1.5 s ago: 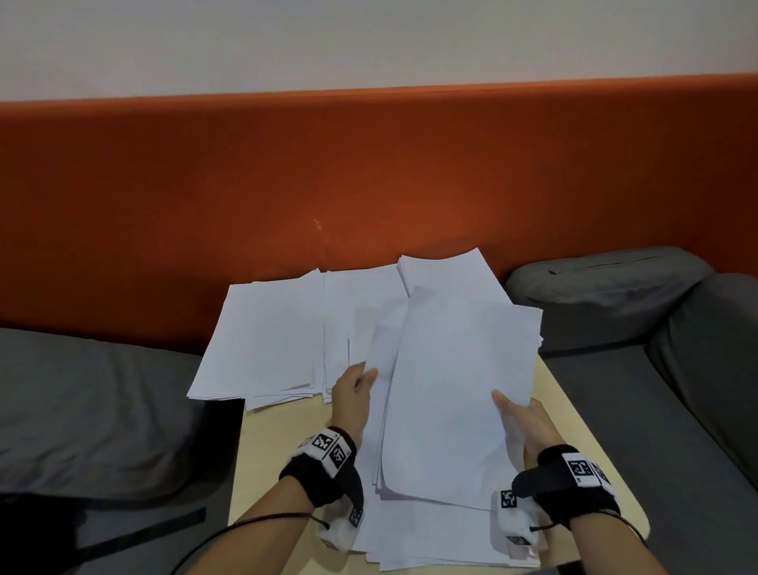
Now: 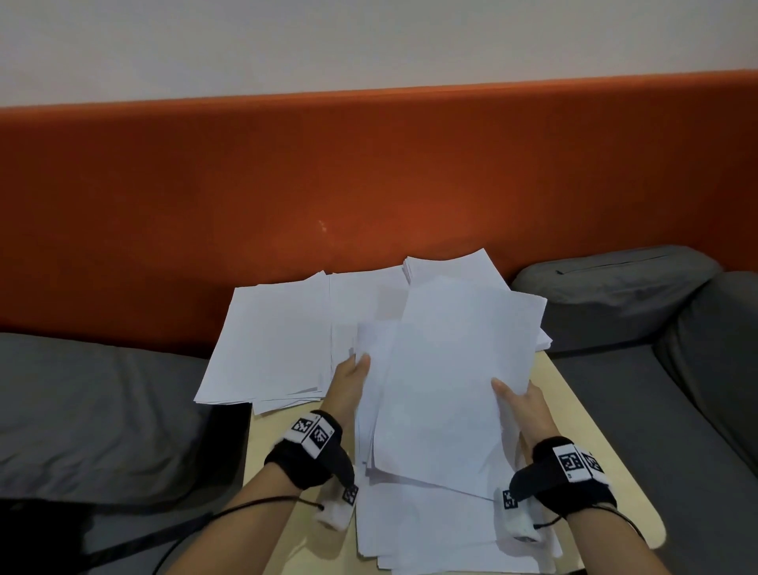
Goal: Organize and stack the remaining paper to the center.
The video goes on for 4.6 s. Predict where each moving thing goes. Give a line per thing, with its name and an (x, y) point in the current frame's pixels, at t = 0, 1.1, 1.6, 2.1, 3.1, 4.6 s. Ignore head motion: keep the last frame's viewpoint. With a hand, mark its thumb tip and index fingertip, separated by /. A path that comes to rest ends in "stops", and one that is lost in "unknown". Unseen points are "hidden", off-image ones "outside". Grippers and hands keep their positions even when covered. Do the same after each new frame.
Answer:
stack of white paper sheets: (450, 389) (434, 340) (460, 359) (451, 414) (433, 431) (453, 425)
left hand: (370, 347)/(378, 352) (372, 309)/(372, 295) (385, 413)/(384, 397) (368, 404)/(353, 382) (395, 399)/(385, 389) (366, 400)/(359, 393)
right hand: (494, 379)/(496, 373) (468, 336)/(468, 334) (499, 368)/(497, 370) (490, 413)/(492, 413) (473, 426)/(471, 422) (490, 411)/(494, 412)

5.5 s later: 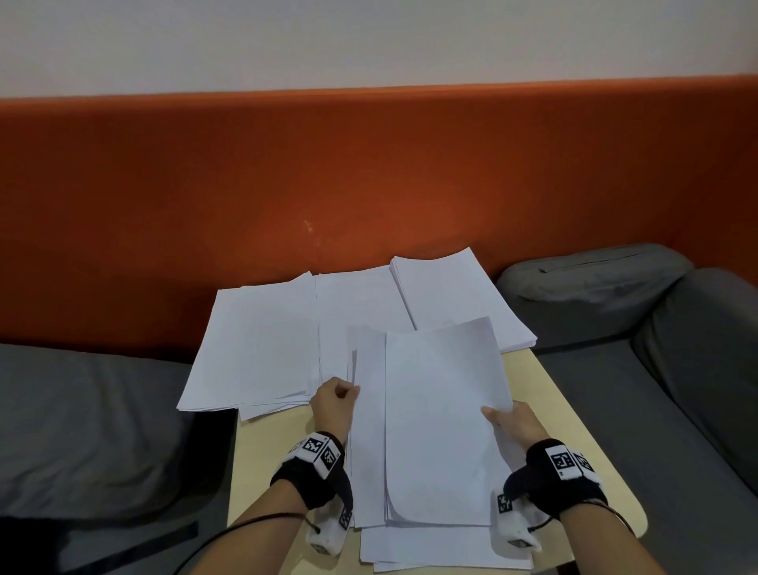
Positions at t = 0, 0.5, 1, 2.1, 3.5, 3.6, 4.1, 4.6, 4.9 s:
stack of white paper sheets: (444, 422) (422, 399) (418, 334) (440, 421) (410, 348) (414, 324) (403, 352) (460, 345) (472, 404)
left hand: (354, 388)/(354, 393) (378, 383)/(367, 353) (350, 318)/(350, 300) (355, 409)/(346, 386) (351, 307)/(350, 296) (339, 287)/(343, 278) (325, 283)/(330, 281) (359, 410)/(363, 400) (366, 430)/(367, 417)
right hand: (486, 410)/(483, 407) (460, 388)/(467, 380) (462, 323)/(462, 313) (480, 409)/(484, 410) (464, 321)/(462, 313) (471, 309)/(468, 301) (478, 285)/(456, 297) (499, 368)/(496, 366) (517, 419)/(518, 425)

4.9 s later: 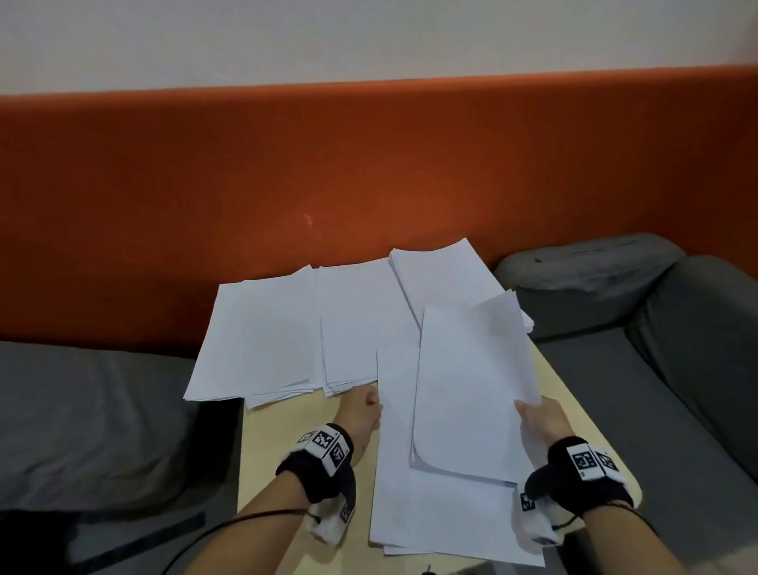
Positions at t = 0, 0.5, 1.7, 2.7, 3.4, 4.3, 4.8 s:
stack of white paper sheets: (471, 389) (471, 389) (406, 394) (399, 389) (398, 313) (409, 325) (406, 302)
left hand: (369, 415)/(370, 401) (394, 399)/(394, 403) (336, 377)/(308, 356) (336, 357)/(339, 361) (344, 307)/(349, 301) (324, 293)/(348, 306) (309, 297)/(318, 274)
right hand: (516, 402)/(517, 408) (514, 403)/(516, 407) (447, 396)/(448, 398) (440, 397)/(437, 392) (446, 311)/(445, 299) (456, 315)/(453, 304) (446, 306)/(445, 305)

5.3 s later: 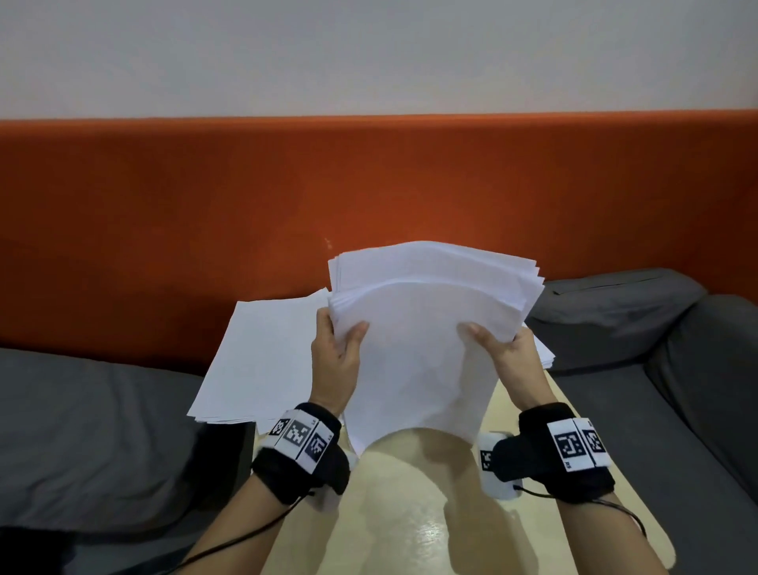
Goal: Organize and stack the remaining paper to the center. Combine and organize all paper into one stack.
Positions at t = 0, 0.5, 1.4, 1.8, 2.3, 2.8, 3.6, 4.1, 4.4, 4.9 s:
stack of white paper sheets: (426, 344) (422, 360) (412, 355) (429, 330) (439, 382) (484, 350) (480, 296) (486, 306) (484, 308) (479, 322)
left hand: (361, 322)/(351, 314) (371, 313)/(350, 291) (377, 314)/(375, 305) (341, 360)/(328, 375) (349, 363)/(360, 354) (389, 342)/(390, 348) (453, 332)/(437, 320) (451, 316)/(446, 312) (458, 350)/(449, 350) (454, 382)/(459, 379)
right hand: (466, 325)/(464, 320) (464, 314)/(470, 288) (434, 300)/(438, 281) (499, 287)/(502, 296) (495, 380)/(500, 378) (546, 325)/(544, 319) (518, 333)/(519, 326) (536, 327)/(529, 326) (532, 332)/(525, 332) (528, 341)/(529, 340)

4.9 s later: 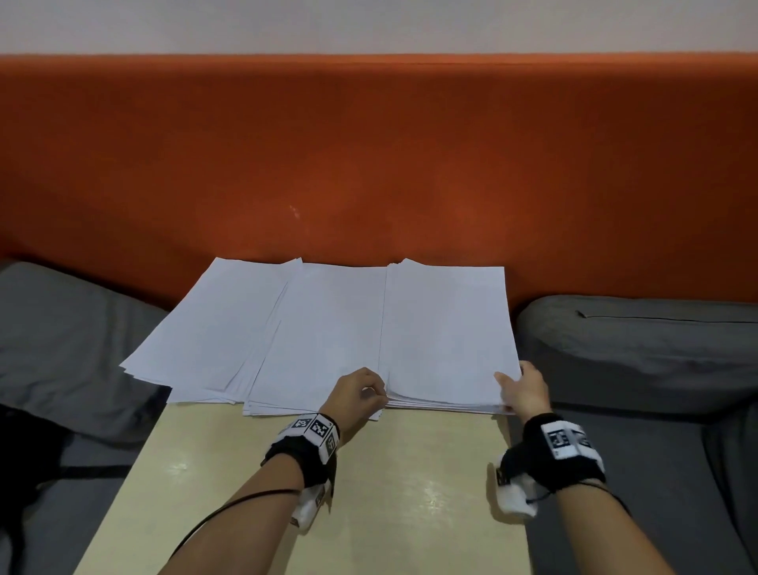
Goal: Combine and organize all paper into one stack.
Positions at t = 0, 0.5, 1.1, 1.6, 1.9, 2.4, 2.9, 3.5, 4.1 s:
uneven pile of white paper sheets: (218, 328) (218, 328) (218, 328) (218, 328) (218, 328) (233, 327) (218, 322) (221, 313) (206, 275)
left hand: (383, 400)/(383, 401) (385, 381)/(381, 352) (378, 373)/(366, 336) (244, 362)/(245, 341) (183, 343)/(175, 320) (199, 332)/(194, 335) (198, 329)/(207, 328) (185, 321)/(198, 305) (163, 271)/(185, 249)
right hand: (500, 373)/(506, 371) (492, 380)/(523, 381) (479, 373)/(511, 357) (359, 364)/(376, 342) (243, 365)/(266, 333) (242, 381)/(289, 340) (247, 353)/(271, 323) (247, 385)/(286, 353) (260, 409)/(304, 364)

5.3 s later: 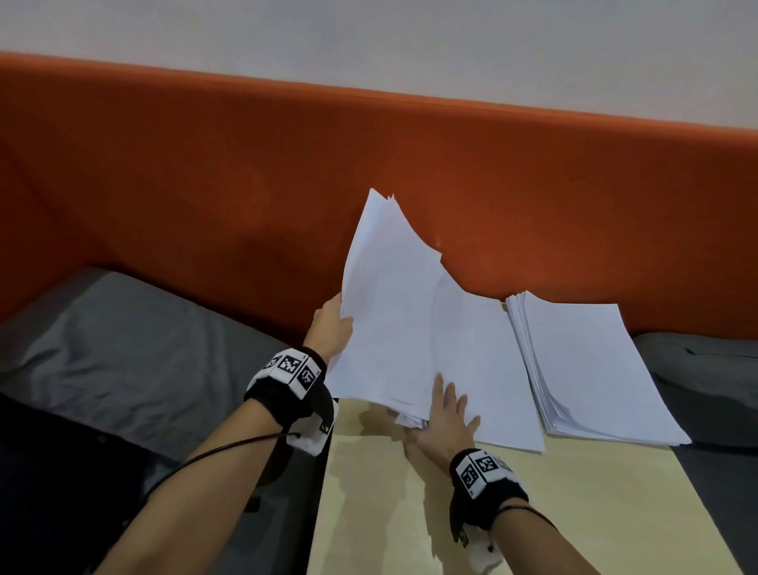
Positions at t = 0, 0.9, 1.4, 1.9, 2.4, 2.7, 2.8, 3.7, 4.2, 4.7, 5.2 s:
uneven pile of white paper sheets: (388, 308) (366, 228) (434, 413) (435, 448) (426, 452) (452, 431) (469, 418) (485, 375) (475, 394) (438, 450) (441, 458)
left hand: (346, 320)/(359, 297) (302, 252)/(302, 227) (375, 431)/(364, 397) (379, 445)/(380, 415) (378, 397)/(377, 389) (379, 405)/(376, 393) (377, 407)/(375, 393) (422, 315)/(416, 296) (390, 355)/(390, 344) (376, 405)/(363, 376) (380, 385)/(376, 385)
right hand: (403, 424)/(438, 378) (475, 408)/(469, 395) (491, 436)/(512, 425) (484, 451)/(508, 429) (491, 442)/(491, 438) (538, 432)/(528, 424) (549, 429)/(541, 412) (535, 363)/(548, 355) (521, 384)/(522, 384) (491, 438)/(494, 435) (496, 451)/(495, 447)

